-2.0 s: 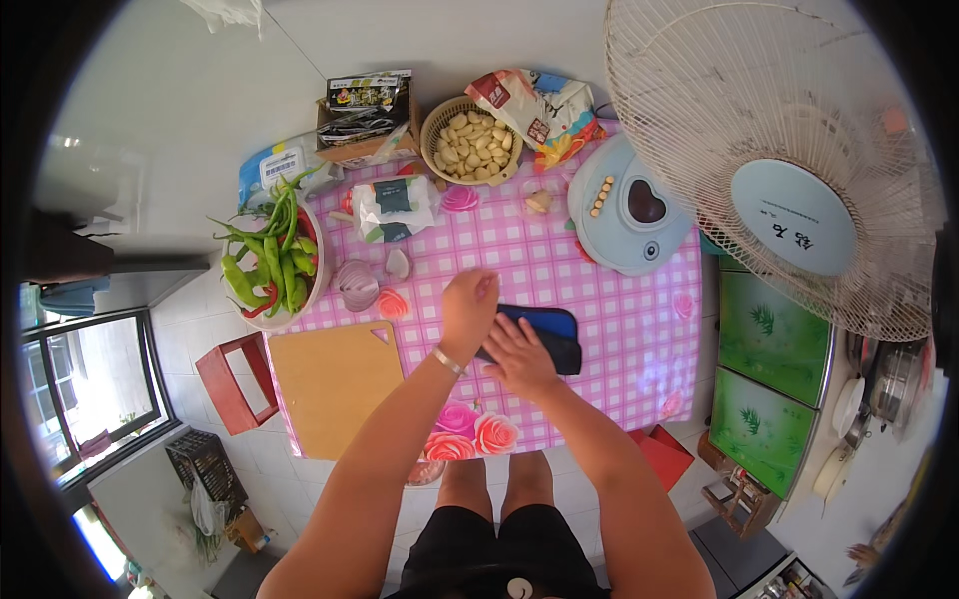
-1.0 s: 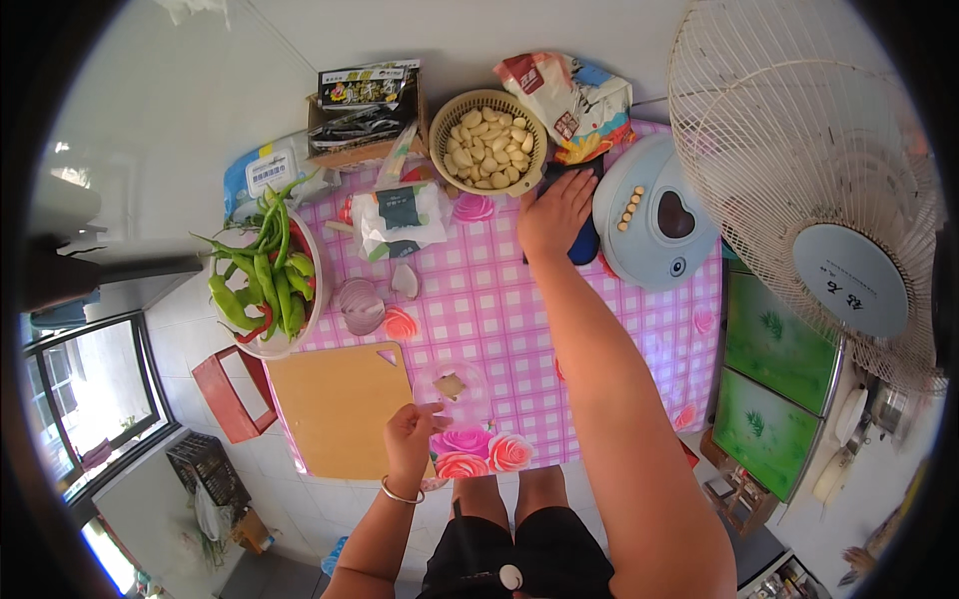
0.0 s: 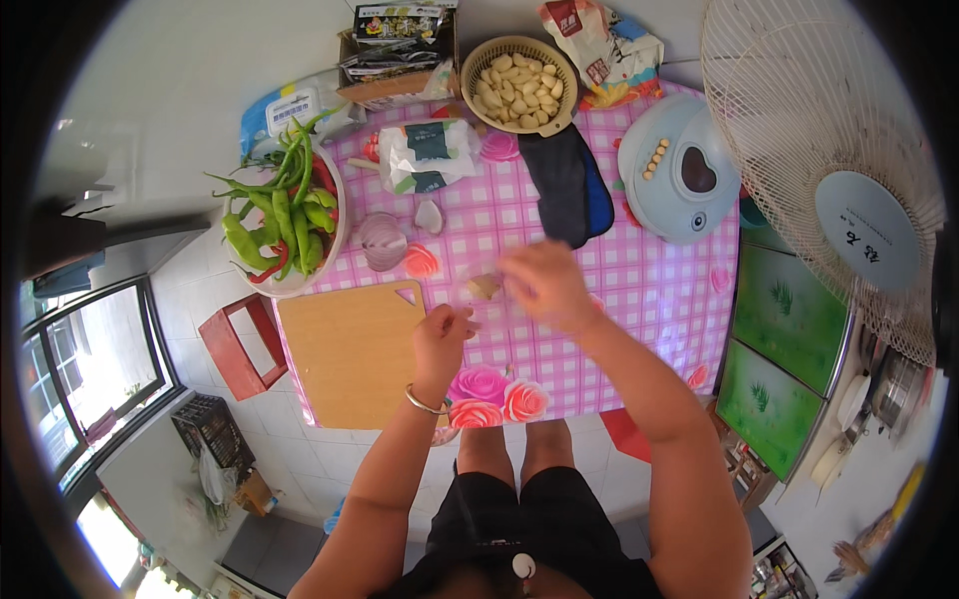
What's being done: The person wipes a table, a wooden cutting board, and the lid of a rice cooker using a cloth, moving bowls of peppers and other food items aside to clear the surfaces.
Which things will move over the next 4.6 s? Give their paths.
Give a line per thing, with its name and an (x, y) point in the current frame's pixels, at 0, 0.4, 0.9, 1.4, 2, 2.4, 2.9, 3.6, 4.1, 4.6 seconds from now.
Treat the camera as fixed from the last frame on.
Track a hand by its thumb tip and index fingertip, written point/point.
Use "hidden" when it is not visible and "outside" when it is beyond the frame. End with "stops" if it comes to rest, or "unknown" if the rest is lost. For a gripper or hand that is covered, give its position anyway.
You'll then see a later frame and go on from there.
clear plastic lid: (482, 292) (512, 288) (533, 114) (525, 86) stops
piece of ginger: (484, 285) (516, 275) (628, 320) (628, 328) (621, 328) stops
white and green tissue pack: (429, 154) (429, 154) (429, 154) (429, 154) (415, 135) (470, 214) (496, 234) stops
red sauce pouch: (373, 147) (373, 147) (373, 147) (373, 147) (373, 147) (373, 147) (432, 155) (421, 24) (413, 29) (413, 29)
pale scallion stalk: (363, 163) (363, 163) (363, 163) (363, 163) (363, 163) (363, 163) (363, 163) (363, 163) (410, 176) (554, 91)
left hand: (463, 315)/(469, 316) (500, 295)/(495, 307) (500, 140)/(510, 149) (506, 171)/(486, 153) (373, 130)/(376, 121) (440, 182)/(431, 166) (414, 160)/(419, 148) (396, 6)/outside (396, 170)/(397, 161) (552, 119)/(549, 114)
right hand: (517, 286)/(506, 260) (524, 285)/(518, 266) (624, 324)/(635, 302) (630, 327)/(637, 307) (618, 326)/(634, 305) (611, 329)/(631, 308) stops

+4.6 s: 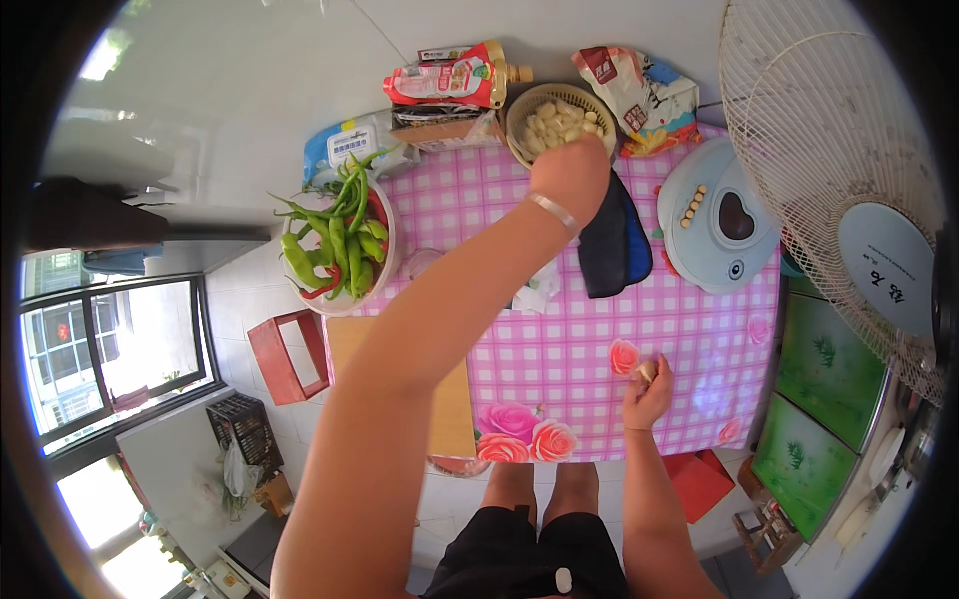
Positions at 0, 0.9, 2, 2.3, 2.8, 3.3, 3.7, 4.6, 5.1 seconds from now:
white and green tissue pack: (535, 288) (535, 288) (535, 288) (535, 288) (535, 288) (535, 288) (535, 288) (525, 261) (516, 304)
pale scallion stalk: (587, 138) (567, 175) stops
red onion half: (424, 262) (424, 262) (560, 107) (573, 106) (600, 136) stops
left hand: (586, 166)/(583, 160) (446, 305)/(410, 267) (554, 130)/(528, 106) (567, 133)/(544, 105) (594, 168)/(576, 124) (459, 272)/(464, 232) (459, 250)/(455, 238) (526, 247)/(505, 221) (532, 341)/(539, 321)

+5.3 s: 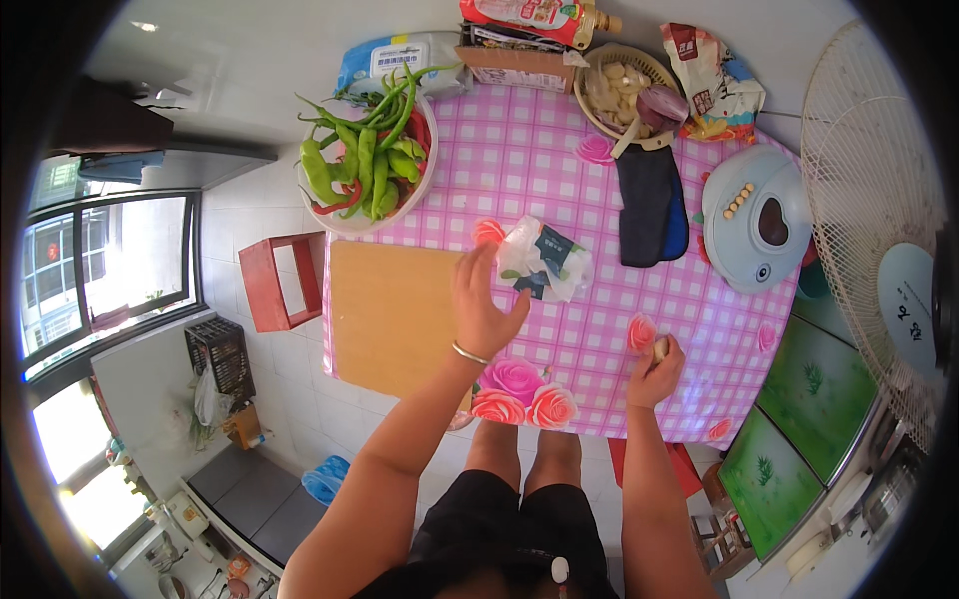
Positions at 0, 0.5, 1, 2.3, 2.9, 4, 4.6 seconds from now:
white and green tissue pack: (542, 261) (640, 229) (678, 218) stops
translucent plastic bowl of peppers: (367, 162) (367, 162) (367, 162) (376, 276) (536, 369) stops
bunch of green peppers: (361, 156) (361, 156) (361, 156) (375, 270) (538, 360) (528, 374) (534, 362)
left hand: (523, 287)/(508, 251) (609, 242)/(592, 229) (500, 281)/(491, 264) (361, 355)/(356, 307) (488, 409)/(493, 378) (499, 385)/(483, 350) (530, 390)/(510, 362)
right hand: (650, 346)/(671, 336) (649, 345)/(670, 336) (649, 345)/(669, 335) (652, 344)/(671, 334) (648, 340)/(676, 329) (575, 399)/(585, 368) (540, 415)/(574, 368)

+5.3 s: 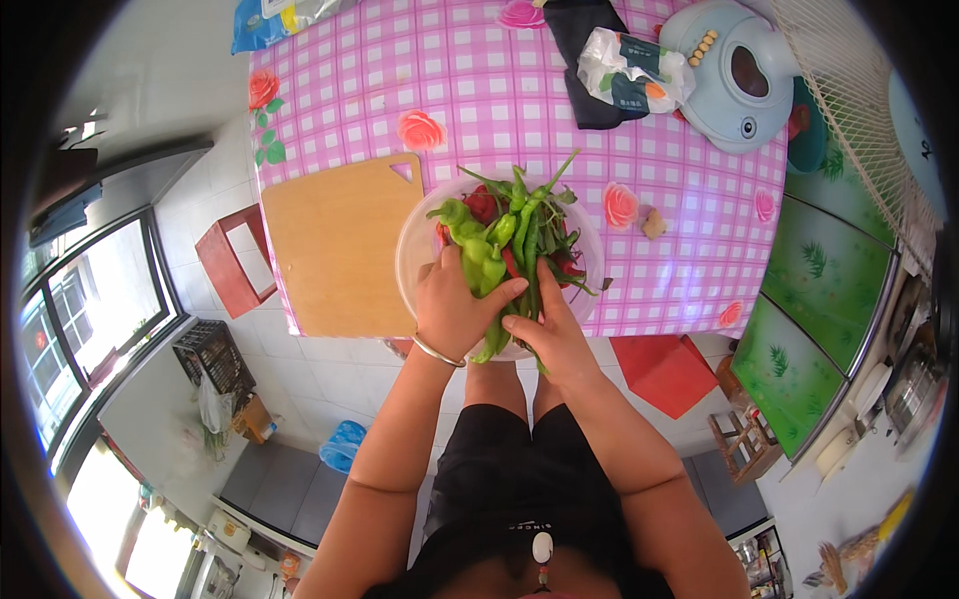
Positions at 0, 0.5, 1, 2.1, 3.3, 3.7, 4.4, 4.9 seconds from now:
translucent plastic bowl of peppers: (499, 267) (499, 267) (499, 267) (499, 267) (499, 267) (443, 255) (433, 262) (544, 311)
bunch of green peppers: (501, 258) (491, 252) (459, 254) (402, 265) (458, 263) (470, 270) (465, 277) (557, 327)
left hand: (516, 288)/(465, 255) (513, 284)/(452, 237) (456, 288)/(437, 235) (399, 319)/(408, 261) (369, 296)/(337, 265) (395, 307)/(392, 273) (398, 339)/(387, 294) (470, 360)/(472, 324)
right hand: (509, 318)/(534, 262) (476, 352)/(520, 274) (421, 389)/(467, 300) (409, 392)/(409, 334) (598, 274)/(586, 260) (584, 269)/(572, 257) (593, 264)/(581, 254) (605, 344)/(609, 309)

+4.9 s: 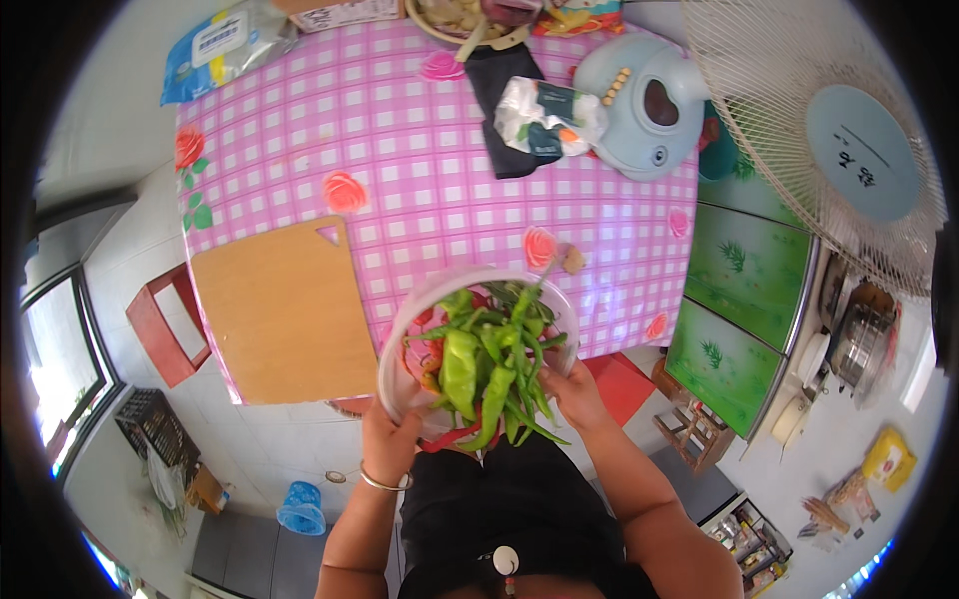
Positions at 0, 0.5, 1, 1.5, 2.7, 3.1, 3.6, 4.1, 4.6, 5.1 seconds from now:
piece of ginger: (572, 261) (572, 261) (572, 261) (607, 331) (593, 524) (647, 519) (697, 515) (797, 418) hidden hidden
translucent plastic bowl of peppers: (478, 356) (573, 376) (430, 383) (454, 394) (631, 481) (714, 484) (771, 435) (773, 422) (777, 424) (781, 426)
bunch of green peppers: (491, 367) (577, 388) (438, 386) (463, 393) (631, 482) (713, 485) (770, 437) (772, 423) (777, 424) (781, 428)
white bowl of eggs: (814, 356) (814, 356) (814, 356) (814, 356) (814, 356) (814, 356) (814, 356) (814, 356) (814, 356) (803, 339)
left hand: (415, 412)/(411, 377) (525, 432)/(506, 388) (401, 451)/(387, 408) (414, 458)/(406, 418) (570, 487)/(568, 478) (671, 491)/(668, 486) (742, 434)/(740, 432) stops
right hand: (540, 376)/(538, 343) (607, 406)/(605, 384) (579, 281)/(585, 280) (592, 328)/(600, 329) (587, 513)/(581, 518) (642, 511)/(638, 512) (692, 508)/(690, 508) (792, 414)/(791, 413) (791, 411)/(791, 409) (801, 351)/(799, 341)

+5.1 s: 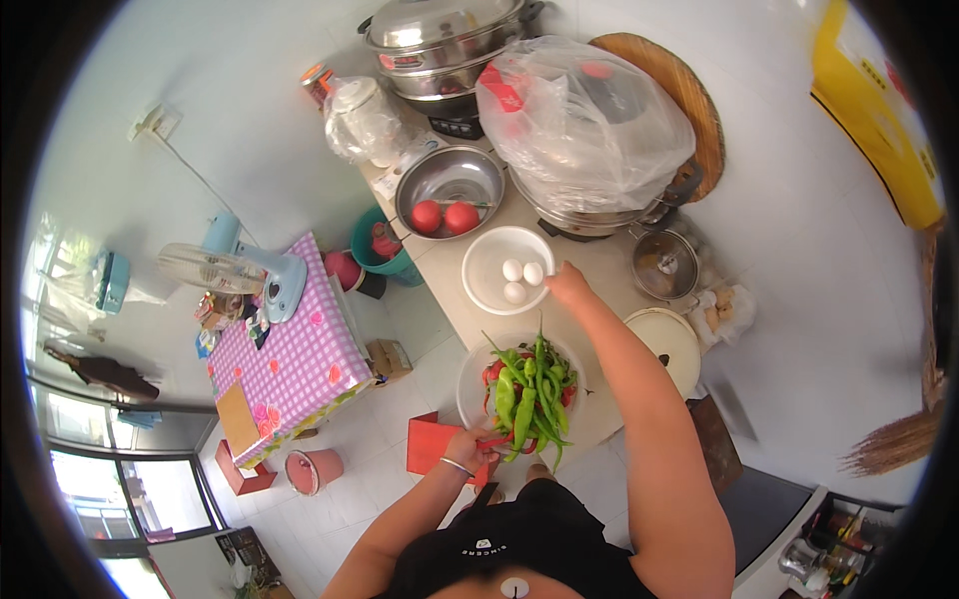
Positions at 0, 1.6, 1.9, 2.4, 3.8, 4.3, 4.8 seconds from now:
white and green tissue pack: (256, 328) (256, 328) (256, 328) (256, 328) (253, 288) (232, 289) (242, 287)
translucent plastic bowl of peppers: (521, 389) (540, 358) (540, 358) (540, 358) (540, 358) hidden hidden
bunch of green peppers: (529, 392) (539, 362) (539, 362) (539, 362) (539, 362) hidden hidden
left hand: (489, 430)/(500, 423) (334, 494)/(338, 495) (298, 505)/(300, 504) (278, 479)/(280, 482) (273, 440)/(265, 431) stops
right hand: (546, 277)/(558, 268) (361, 486)/(360, 483) (321, 464)/(323, 463) (274, 420)/(278, 423) (247, 294)/(247, 289) (222, 296)/(220, 296) (264, 345)/(258, 333)

